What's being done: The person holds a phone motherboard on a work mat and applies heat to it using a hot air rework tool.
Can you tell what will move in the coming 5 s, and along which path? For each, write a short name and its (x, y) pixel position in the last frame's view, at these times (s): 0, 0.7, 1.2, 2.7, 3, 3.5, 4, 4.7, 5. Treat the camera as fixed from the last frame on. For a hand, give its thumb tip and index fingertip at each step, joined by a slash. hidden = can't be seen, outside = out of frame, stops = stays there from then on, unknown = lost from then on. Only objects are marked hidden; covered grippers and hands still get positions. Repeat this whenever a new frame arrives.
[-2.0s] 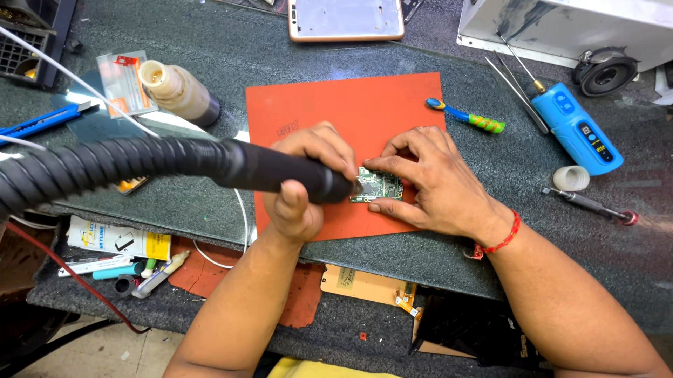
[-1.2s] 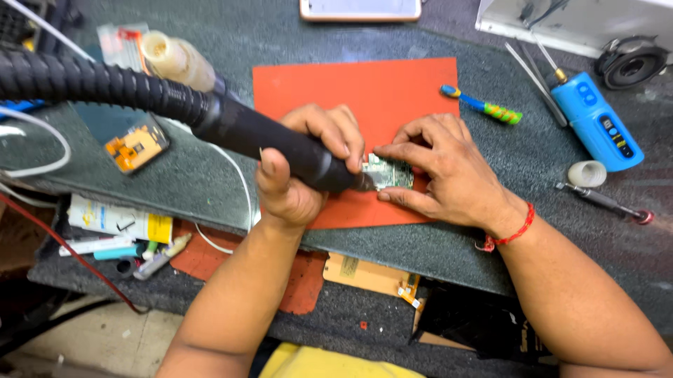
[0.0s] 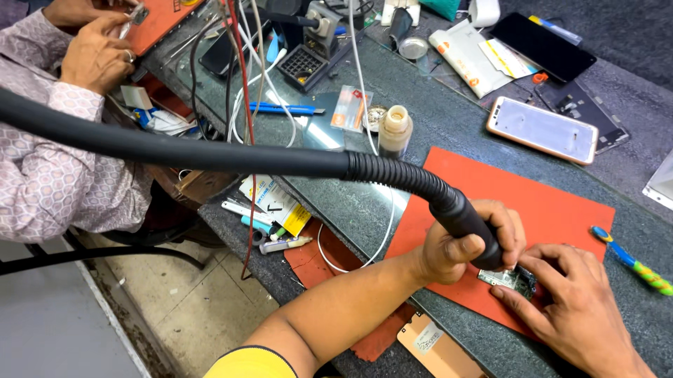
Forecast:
black hot air rework handpiece with ribbed hose: (464, 223) (461, 222) (462, 213) (474, 214) (479, 214) (470, 211) (471, 216) (468, 216) (475, 222)
left hand: (476, 243)/(501, 251) (474, 243)/(500, 247) (473, 234)/(500, 238) (481, 233)/(504, 244) (486, 233)/(507, 248) (486, 233)/(504, 239) (489, 241)/(506, 246) (486, 241)/(505, 244) (488, 246)/(505, 249)
right hand: (504, 295)/(519, 260) (566, 284)/(573, 281) (514, 302)/(533, 257) (504, 294)/(514, 257) stops

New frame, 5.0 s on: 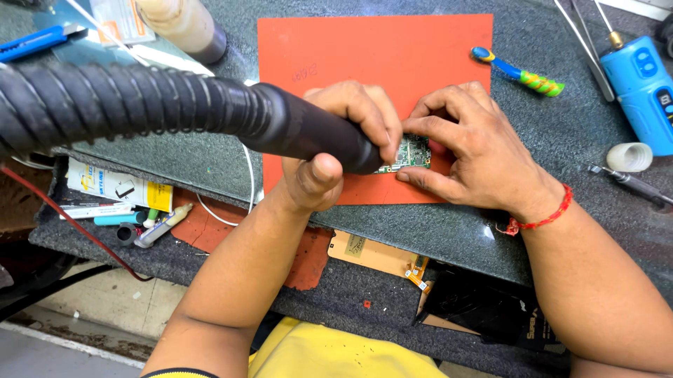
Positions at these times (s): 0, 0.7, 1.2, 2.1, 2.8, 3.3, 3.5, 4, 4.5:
black hot air rework handpiece with ribbed hose: (313, 131) (328, 139) (333, 142) (336, 147) (334, 149) (318, 147) (322, 143) (321, 140) (317, 132)
left hand: (326, 174)/(376, 144) (344, 183)/(390, 146) (343, 186)/(393, 152) (345, 193)/(396, 154) (343, 193)/(397, 153) (347, 185)/(391, 145) (344, 180)/(389, 149) (335, 174)/(385, 145) (325, 163)/(380, 134)

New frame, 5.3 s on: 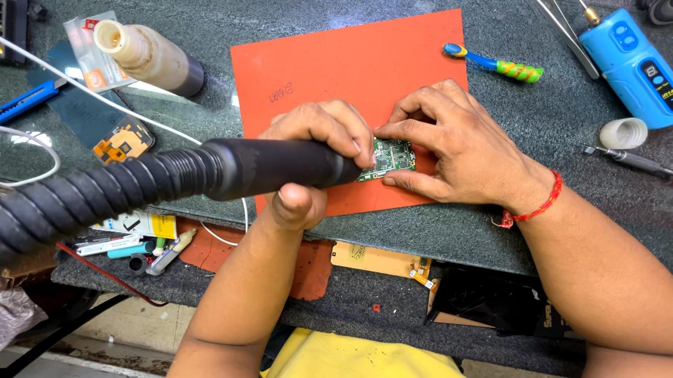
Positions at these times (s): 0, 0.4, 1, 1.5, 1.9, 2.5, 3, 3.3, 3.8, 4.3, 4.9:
black hot air rework handpiece with ribbed hose: (281, 166) (292, 178) (284, 178) (276, 173) (283, 179) (283, 178) (272, 162) (287, 172) (286, 173) (295, 190) (293, 192)
left hand: (292, 206)/(354, 157) (295, 215)/(357, 164) (283, 211)/(352, 162) (280, 213)/(344, 157) (288, 217)/(353, 166) (286, 217)/(350, 158) (284, 202)/(345, 145) (293, 217)/(353, 158) (293, 216)/(354, 155) (308, 238)/(356, 171) (303, 231)/(358, 164)
right hand: (390, 186)/(383, 138) (390, 185)/(386, 137) (393, 183)/(387, 135) (393, 174)/(391, 126) stops

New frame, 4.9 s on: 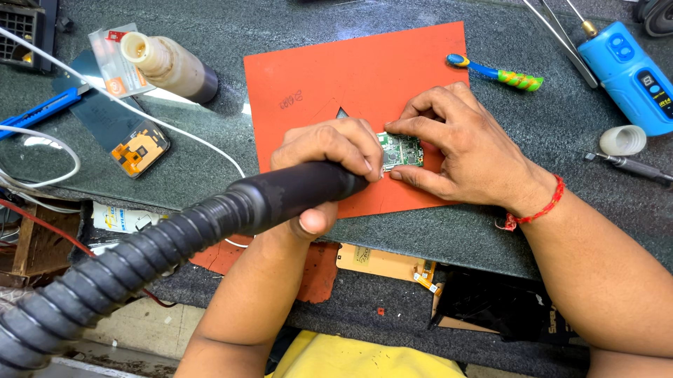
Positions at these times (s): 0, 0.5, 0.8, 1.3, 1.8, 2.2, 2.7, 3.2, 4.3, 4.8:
black hot air rework handpiece with ribbed hose: (301, 192) (297, 182) (286, 164) (301, 178) (294, 176) (294, 169) (290, 175) (294, 172) (292, 178) (281, 175)
left hand: (311, 227)/(361, 167) (305, 220)/(359, 164) (293, 200)/(349, 152) (314, 218)/(361, 161) (301, 208)/(356, 156) (297, 204)/(354, 154) (299, 212)/(356, 160) (312, 213)/(357, 154) (302, 210)/(355, 158) (300, 202)/(348, 152)

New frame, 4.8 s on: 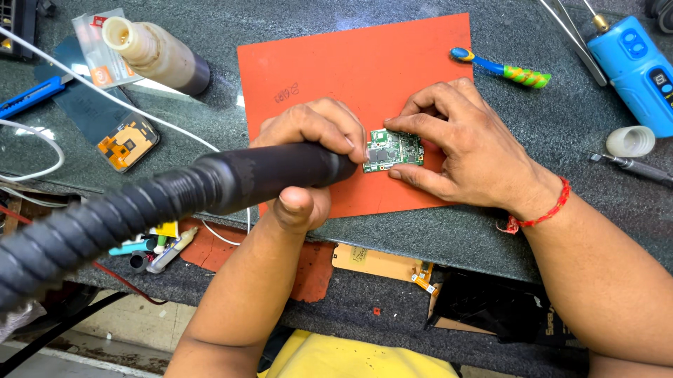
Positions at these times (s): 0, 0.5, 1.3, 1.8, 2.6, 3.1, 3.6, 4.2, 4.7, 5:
black hot air rework handpiece with ribbed hose: (276, 173) (281, 171) (282, 172) (293, 184) (293, 182) (282, 180) (285, 173) stops
left hand: (295, 204)/(348, 149) (297, 204)/(350, 150) (298, 208)/(352, 154) (303, 223)/(358, 160) (310, 222)/(360, 161) (294, 216)/(352, 156) stops

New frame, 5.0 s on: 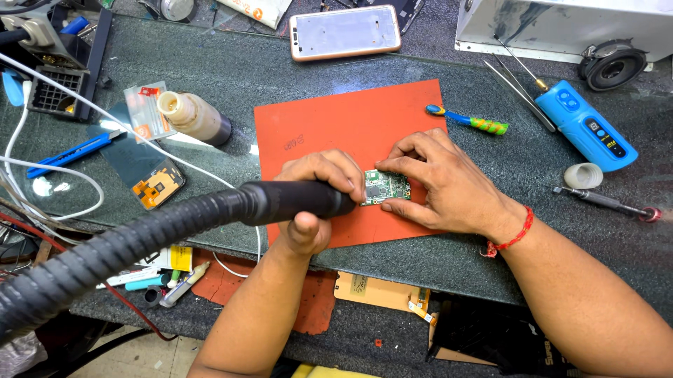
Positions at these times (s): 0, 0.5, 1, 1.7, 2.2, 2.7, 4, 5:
black hot air rework handpiece with ribbed hose: (296, 201) (293, 207) (299, 211) (296, 208) (299, 203) (295, 204) (304, 212) (300, 213)
left hand: (304, 229)/(348, 192) (298, 234)/(345, 192) (305, 244)/(351, 198) (301, 234)/(349, 196) (308, 230)/(349, 188) (301, 232)/(346, 188) (309, 240)/(352, 198) (305, 245)/(349, 197)

